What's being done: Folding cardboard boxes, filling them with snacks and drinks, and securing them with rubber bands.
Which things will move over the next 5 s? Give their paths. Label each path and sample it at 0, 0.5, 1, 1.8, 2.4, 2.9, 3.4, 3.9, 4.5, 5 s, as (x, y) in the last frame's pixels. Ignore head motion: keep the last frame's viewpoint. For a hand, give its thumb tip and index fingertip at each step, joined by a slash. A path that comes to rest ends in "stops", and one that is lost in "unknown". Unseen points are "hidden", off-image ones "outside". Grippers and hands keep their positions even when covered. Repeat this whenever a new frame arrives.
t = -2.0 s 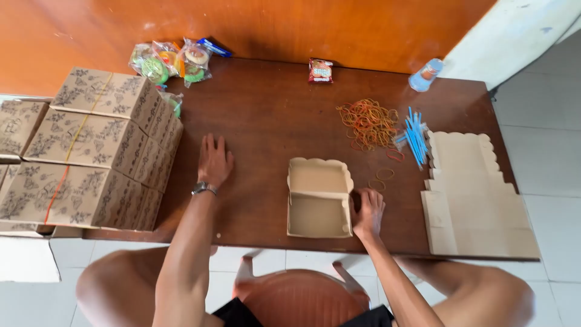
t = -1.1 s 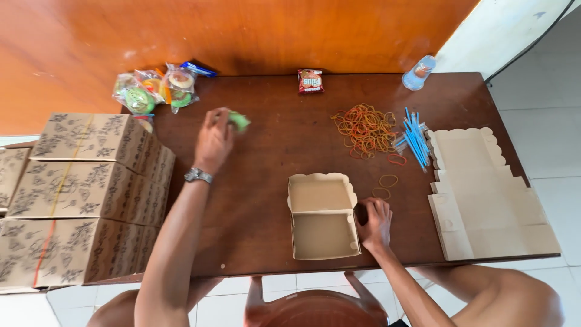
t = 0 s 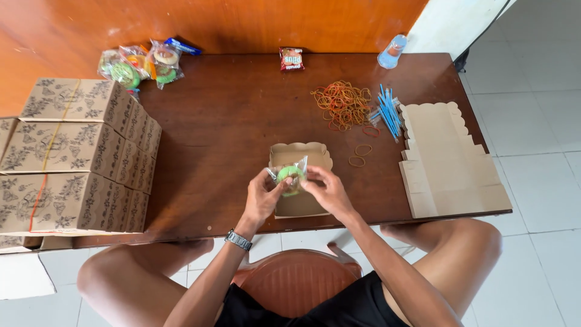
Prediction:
brown cardboard snack box: (301, 182) (301, 182) (302, 181) (302, 180) (300, 174) (303, 171) (302, 170) (305, 171) stops
green pastry in clear wrapper: (290, 176) (302, 182) (292, 193) (289, 193) (294, 191) (301, 187) (302, 185) (296, 188) stops
left hand: (292, 179)/(285, 171) (279, 201)/(284, 162) (285, 201)/(271, 174) (283, 203)/(272, 174) (277, 199)/(271, 177) (282, 198)/(276, 173) (278, 195)/(274, 170) (283, 196)/(276, 180) (284, 198)/(278, 181) (288, 198)/(280, 181)
right hand: (299, 184)/(304, 170) (309, 180)/(318, 169) (299, 192)/(307, 180) (297, 206)/(297, 187) (309, 191)/(305, 186) (317, 187)/(310, 182) (314, 181)/(308, 181) (306, 184)/(312, 175) (299, 195)/(297, 180) (297, 190)/(293, 178)

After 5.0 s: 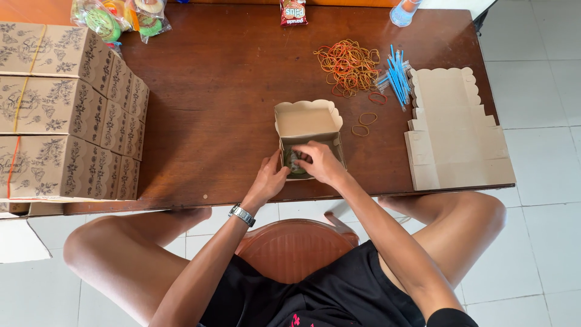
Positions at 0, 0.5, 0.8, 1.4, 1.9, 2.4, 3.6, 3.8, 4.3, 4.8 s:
red Pilus snack packet: (293, 12) (293, 12) (293, 12) (293, 12) (296, 9) (316, 7) (312, 159) (305, 161) (299, 162) (297, 162)
left hand: (288, 170)/(280, 152) (291, 170)/(280, 151) (267, 144)/(260, 139) (287, 82)/(284, 76) (301, 47)/(300, 32) (318, 54)/(321, 28) (289, 164)/(277, 146) (290, 163)/(278, 152) (294, 167)/(281, 149) (290, 158)/(281, 148)
right hand: (298, 161)/(294, 149) (296, 165)/(293, 151) (325, 129)/(325, 121) (357, 141)/(355, 142) (354, 139)/(351, 142) (356, 139)/(356, 141) (324, 156)/(326, 150) (315, 157)/(319, 148) (304, 158)/(309, 145) (301, 157)/(298, 147)

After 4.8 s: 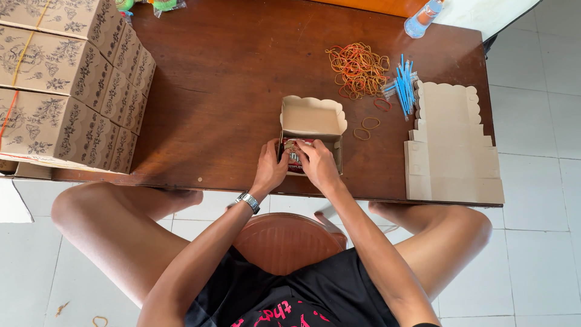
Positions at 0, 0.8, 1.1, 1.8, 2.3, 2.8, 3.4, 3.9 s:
sealed plastic water cup: (423, 19) (423, 19) (423, 19) (423, 19) (423, 19) (419, 21) (430, 22) (420, 78)
left hand: (288, 151)/(279, 141) (287, 153)/(279, 137) (287, 153)/(278, 135) (266, 132)/(262, 115) (270, 118)/(266, 97) (269, 123)/(266, 103) (269, 125)/(266, 104) (265, 131)/(261, 112)
right hand: (299, 152)/(297, 142) (292, 154)/(289, 145) (292, 154)/(290, 145) (337, 129)/(335, 126) (425, 60)/(432, 55) (413, 35)/(422, 13) (434, 22)/(434, 4) (419, 76)/(427, 60)

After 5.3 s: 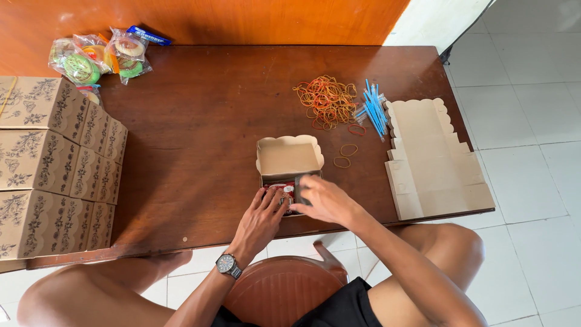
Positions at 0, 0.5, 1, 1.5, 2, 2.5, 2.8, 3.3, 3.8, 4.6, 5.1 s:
brown cardboard snack box: (290, 177) (290, 177) (290, 177) (290, 177) (290, 177) (290, 177) (290, 177) (290, 177) (293, 171) (297, 191) (295, 190)
blue drinking straw: hidden hidden hidden (375, 116) (354, 113) (281, 180) (287, 178) (287, 178) (287, 178) hidden hidden
left hand: (274, 218)/(287, 200) (278, 221)/(286, 203) (265, 210)/(263, 193) (261, 208)/(259, 196) (259, 212)/(259, 195) (258, 201)/(254, 192) (255, 184)/(253, 175) (269, 184)/(270, 170) (250, 166)/(254, 153) (258, 196)/(265, 175) (269, 201)/(265, 188)
right hand: (296, 207)/(305, 199) (301, 204)/(302, 202) (365, 144)/(364, 140) (373, 131)/(375, 127) (366, 124)/(366, 121) (296, 180)/(298, 181) (313, 167)/(312, 167) (329, 153)/(333, 150) (326, 146)/(334, 142) (326, 193)/(319, 171) (329, 209)/(323, 184)

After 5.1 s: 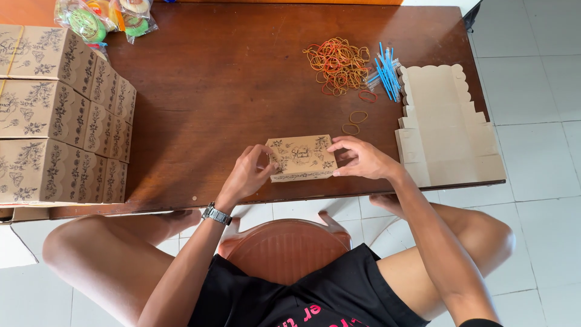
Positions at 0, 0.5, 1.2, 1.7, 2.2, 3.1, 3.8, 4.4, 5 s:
left hand: (275, 166)/(272, 154) (277, 166)/(265, 150) (276, 167)/(264, 154) (276, 170)/(265, 159) (277, 173)/(267, 162) (305, 180)/(296, 146) (304, 182)/(280, 139) (300, 182)/(285, 143) (301, 183)/(286, 145)
right hand: (335, 176)/(330, 151) (333, 175)/(330, 152) (332, 177)/(330, 154) (332, 175)/(330, 154) (329, 178)/(329, 156) (304, 183)/(313, 138) (305, 181)/(327, 134) (305, 181)/(325, 136) (347, 143)/(349, 132)

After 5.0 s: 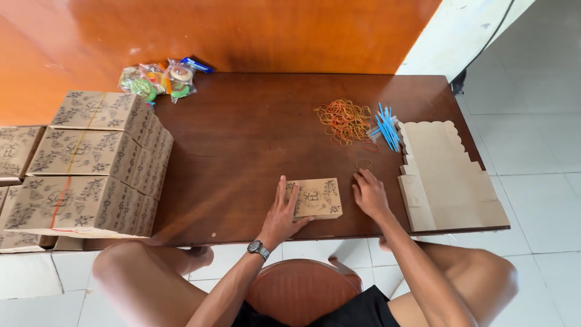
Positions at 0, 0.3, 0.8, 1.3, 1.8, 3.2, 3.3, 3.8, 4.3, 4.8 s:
brown cardboard snack box: (313, 199) (312, 199) (311, 198) (310, 194) (310, 194) (315, 199) (313, 198) (304, 186) (307, 248) (304, 278)
yellow rubber band: (358, 176) (357, 178) (357, 179) (320, 199) (317, 197) hidden hidden hidden (332, 211) (313, 226)
left hand: (312, 219)/(298, 184) (311, 221)/(297, 185) (312, 221)/(296, 185) (330, 212)/(330, 207) (315, 204)/(313, 200) (309, 200)/(284, 186) (308, 199)/(284, 181) (290, 190)/(275, 174) (292, 191)/(307, 188) (300, 221)/(290, 221)
right hand: (353, 185)/(354, 175) (357, 181)/(359, 180) (363, 178)/(366, 168) (325, 198)/(322, 192) (326, 201)/(314, 197) (331, 198)/(344, 194) (328, 196)/(342, 192) (336, 185)/(332, 181) (319, 237)/(313, 211) (317, 263)/(297, 237)

